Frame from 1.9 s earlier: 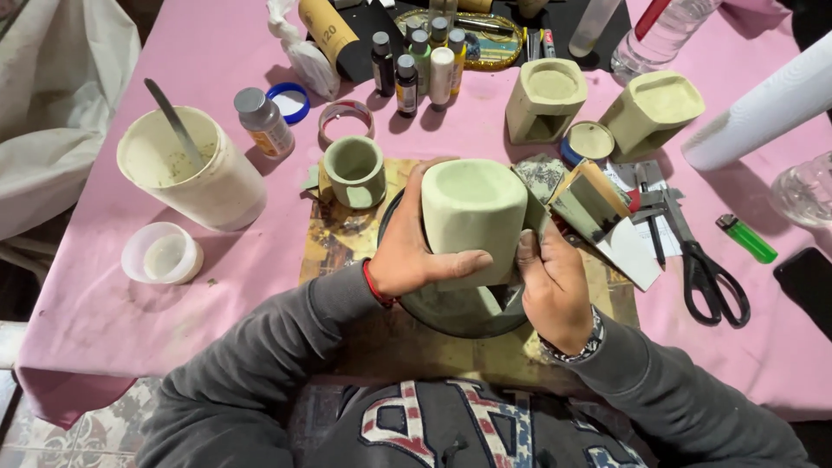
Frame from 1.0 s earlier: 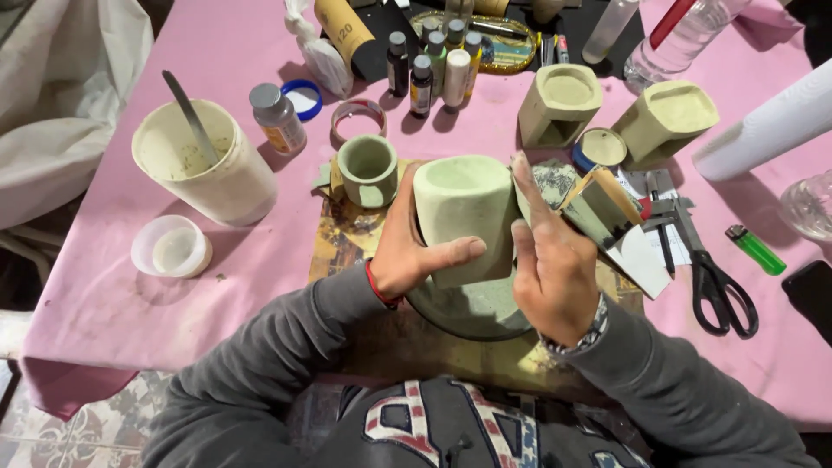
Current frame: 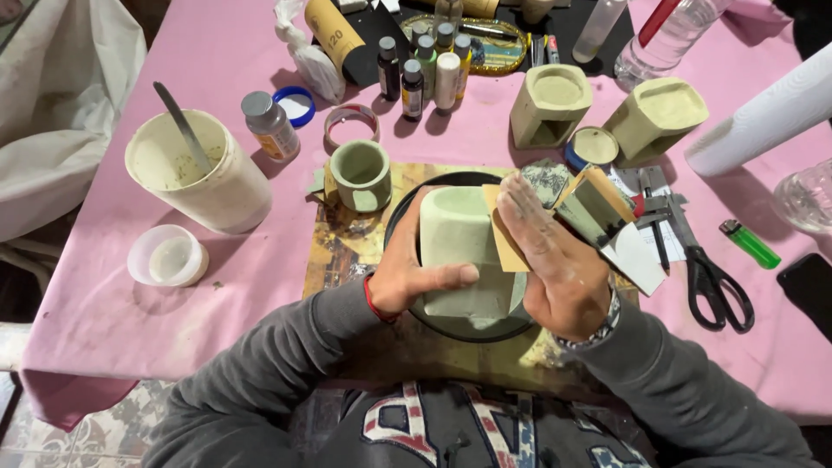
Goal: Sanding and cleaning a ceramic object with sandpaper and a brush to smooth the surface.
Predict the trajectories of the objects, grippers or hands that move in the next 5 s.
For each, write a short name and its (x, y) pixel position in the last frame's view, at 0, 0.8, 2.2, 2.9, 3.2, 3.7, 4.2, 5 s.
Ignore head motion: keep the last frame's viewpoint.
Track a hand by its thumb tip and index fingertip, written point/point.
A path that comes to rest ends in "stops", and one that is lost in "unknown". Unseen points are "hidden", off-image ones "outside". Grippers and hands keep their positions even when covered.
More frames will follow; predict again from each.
pale green ceramic oil burner: (464, 247) (464, 247) (456, 250) (449, 233) (446, 233) (440, 224) (446, 221) (461, 223)
dusty sandpaper sheet with tan backing: (508, 231) (560, 210) (515, 251) (506, 220) (508, 220) (500, 227) (482, 243) (535, 224)
left hand: (468, 275)/(464, 193) (464, 269)/(459, 195) (456, 261)/(453, 198) (442, 223)/(456, 202) (442, 224)/(449, 194) (450, 221)/(424, 189) (457, 234)/(434, 181) (468, 280)/(435, 173)
right hand: (545, 246)/(510, 194) (569, 227)/(552, 179) (543, 259)/(517, 202) (538, 260)/(523, 185) (539, 255)/(524, 188) (530, 257)/(516, 199) (508, 255)/(490, 207) (536, 252)/(521, 202)

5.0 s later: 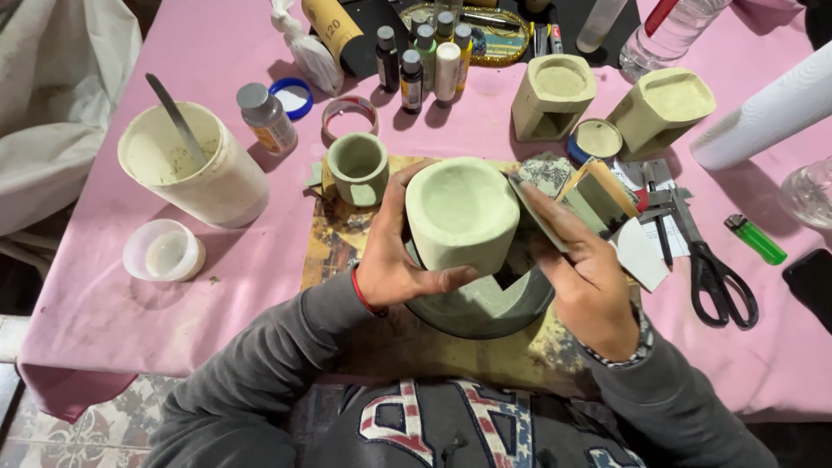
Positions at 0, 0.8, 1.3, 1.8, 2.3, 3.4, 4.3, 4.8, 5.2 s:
pale green ceramic oil burner: (462, 216) (464, 223) (474, 236) (457, 219) (460, 223) (447, 217) (449, 209) (455, 218) (458, 217)
dusty sandpaper sheet with tan backing: (538, 217) (537, 224) (555, 197) (540, 228) (540, 227) (522, 233) (539, 219) (528, 235) (561, 209)
left hand: (468, 275)/(434, 164) (480, 269)/(451, 183) (477, 277)/(453, 206) (482, 270)/(438, 200) (480, 267)/(443, 194) (479, 273)/(434, 198) (474, 249)/(427, 196) (477, 259)/(444, 193) (470, 261)/(433, 200)
right hand: (539, 246)/(524, 194) (523, 263)/(526, 293) (547, 236)/(546, 260) (529, 266)/(547, 276) (521, 248)/(519, 226) (525, 253)/(521, 225) (554, 237)/(531, 191) (516, 250)/(502, 225) (579, 228)/(550, 184)

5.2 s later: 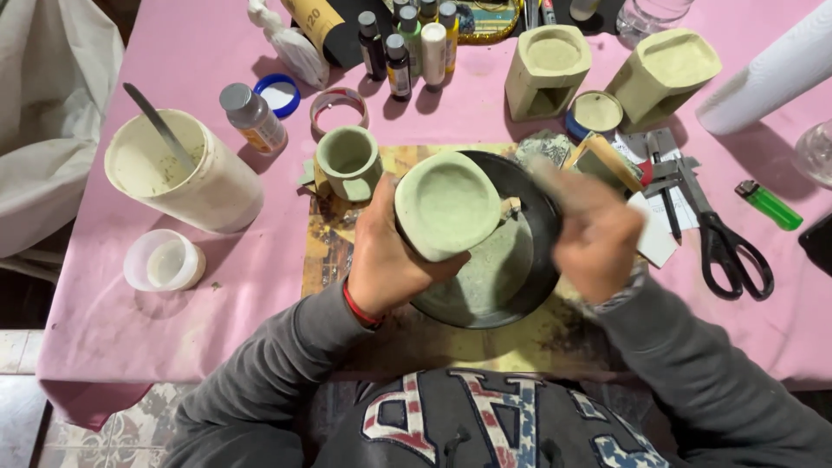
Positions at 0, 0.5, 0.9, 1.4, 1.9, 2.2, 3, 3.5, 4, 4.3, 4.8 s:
pale green ceramic oil burner: (447, 205) (446, 206) (445, 199) (446, 201) (452, 237) (454, 201) (471, 166) (453, 219) (467, 236) (468, 229) (437, 187)
dusty sandpaper sheet with tan backing: (556, 189) (495, 248) (504, 245) (486, 253) (522, 216) (528, 246) (558, 149) (540, 198) (490, 214) (488, 205) (565, 140)
left hand: (464, 250)/(420, 190) (472, 246)/(436, 183) (462, 238)/(422, 188) (467, 249)/(432, 182) (440, 292)/(453, 201) (453, 266)/(450, 164) (417, 141)/(454, 128) (429, 185)/(466, 177) (478, 273)/(469, 177) (474, 267)/(463, 179) (417, 159)/(452, 162)
right hand: (577, 206)/(542, 163) (502, 293)/(471, 246) (518, 269)/(501, 227) (480, 283)/(463, 258) (516, 251)/(502, 229) (518, 275)/(512, 248) (520, 198)/(530, 182) (562, 183)/(559, 134) (543, 210)/(485, 203) (542, 201)/(476, 202) (605, 146)/(574, 116)

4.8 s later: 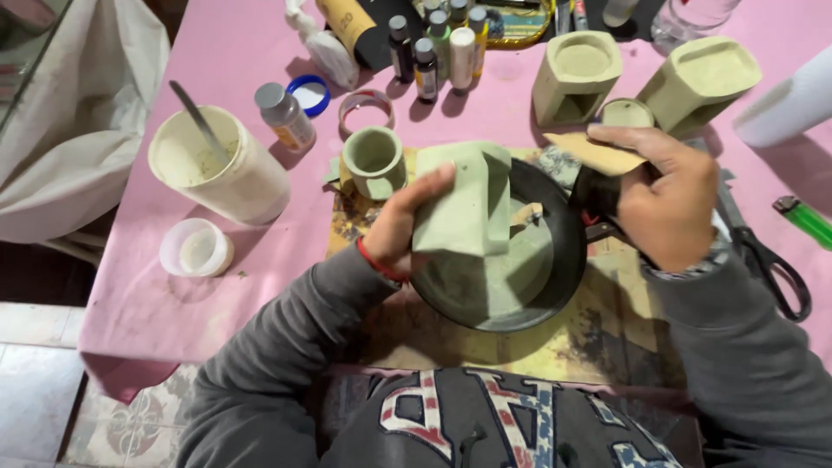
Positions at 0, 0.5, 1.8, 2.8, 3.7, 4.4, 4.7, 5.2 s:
pale green ceramic oil burner: (463, 199) (470, 173) (446, 217) (471, 211) (478, 225) (479, 237) stops
dusty sandpaper sheet with tan backing: (595, 156) (588, 193) (580, 206) (595, 195) (592, 197) (546, 213) (535, 216) (538, 210)
left hand: (444, 171)/(479, 175) (405, 122)/(472, 123) (370, 195)/(437, 169) (416, 167)/(468, 166) (440, 176)/(500, 196) (454, 186)/(507, 210) stops
right hand: (637, 163)/(604, 132) (594, 202)/(640, 108) (589, 170)/(555, 165) (613, 168)/(593, 144) (592, 223)/(570, 195) (557, 229)/(527, 208) (533, 224)/(515, 215) (535, 231)/(517, 212)

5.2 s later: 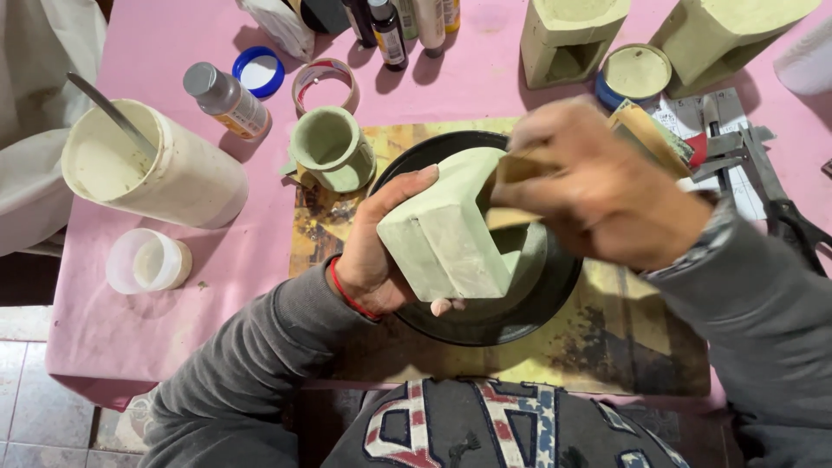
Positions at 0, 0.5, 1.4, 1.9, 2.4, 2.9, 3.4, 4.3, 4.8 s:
pale green ceramic oil burner: (452, 226) (451, 229) (452, 225) (445, 229) (454, 239) (459, 240) (444, 227) (444, 231) (418, 223)
dusty sandpaper sheet with tan backing: (523, 190) (527, 191) (522, 196) (568, 193) (533, 211) (543, 197) (527, 224) (656, 143) (637, 174)
left hand: (420, 170)/(484, 194) (419, 172)/(483, 188) (419, 171)/(481, 193) (411, 169)/(485, 194) (426, 182)/(495, 213) (433, 187)/(502, 216) (409, 173)/(484, 192) (376, 234)/(437, 192) (393, 310)/(420, 152)
right hand: (519, 216)/(496, 195) (530, 217)/(493, 204) (525, 220)/(492, 200) (583, 204)/(538, 179) (551, 222)/(503, 194) (560, 226)/(510, 185) (542, 244)/(498, 220) (611, 137)/(622, 137) (587, 180)/(587, 162)

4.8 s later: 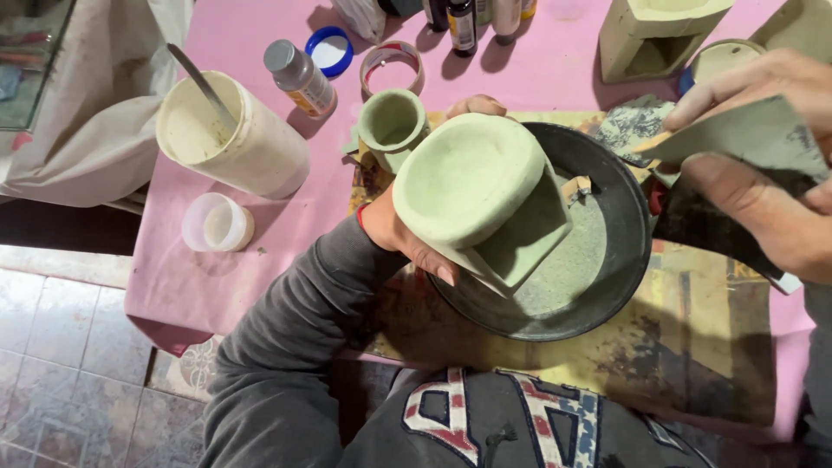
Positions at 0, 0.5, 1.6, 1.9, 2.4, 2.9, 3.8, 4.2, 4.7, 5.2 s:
pale green ceramic oil burner: (481, 198) (473, 197) (485, 159) (483, 148) (478, 152) (468, 121) (552, 44) (538, 36) stops
dusty sandpaper sheet with tan backing: (734, 162) (688, 214) (674, 169) (643, 133) (648, 135) (758, 64) (822, 30) (752, 41) (591, 81) (536, 154)
left hand: (448, 282)/(490, 125) (448, 287)/(478, 113) (492, 252)/(459, 84) (496, 235)/(459, 73) (492, 239)/(461, 75) (487, 198)/(448, 61) (548, 83)/outside (572, 43)/outside (509, 111)/(513, 106) (517, 156)/(525, 144)
right hand: (674, 165)/(674, 146) (667, 234)/(654, 219) (706, 71)/(630, 94) (692, 84)/(614, 85) (628, 149)/(637, 94) (725, 65)/(731, 46) (793, 28)/(790, 20) (715, 48)/(725, 21) (651, 71)/(615, 88) (565, 134)/(571, 98)

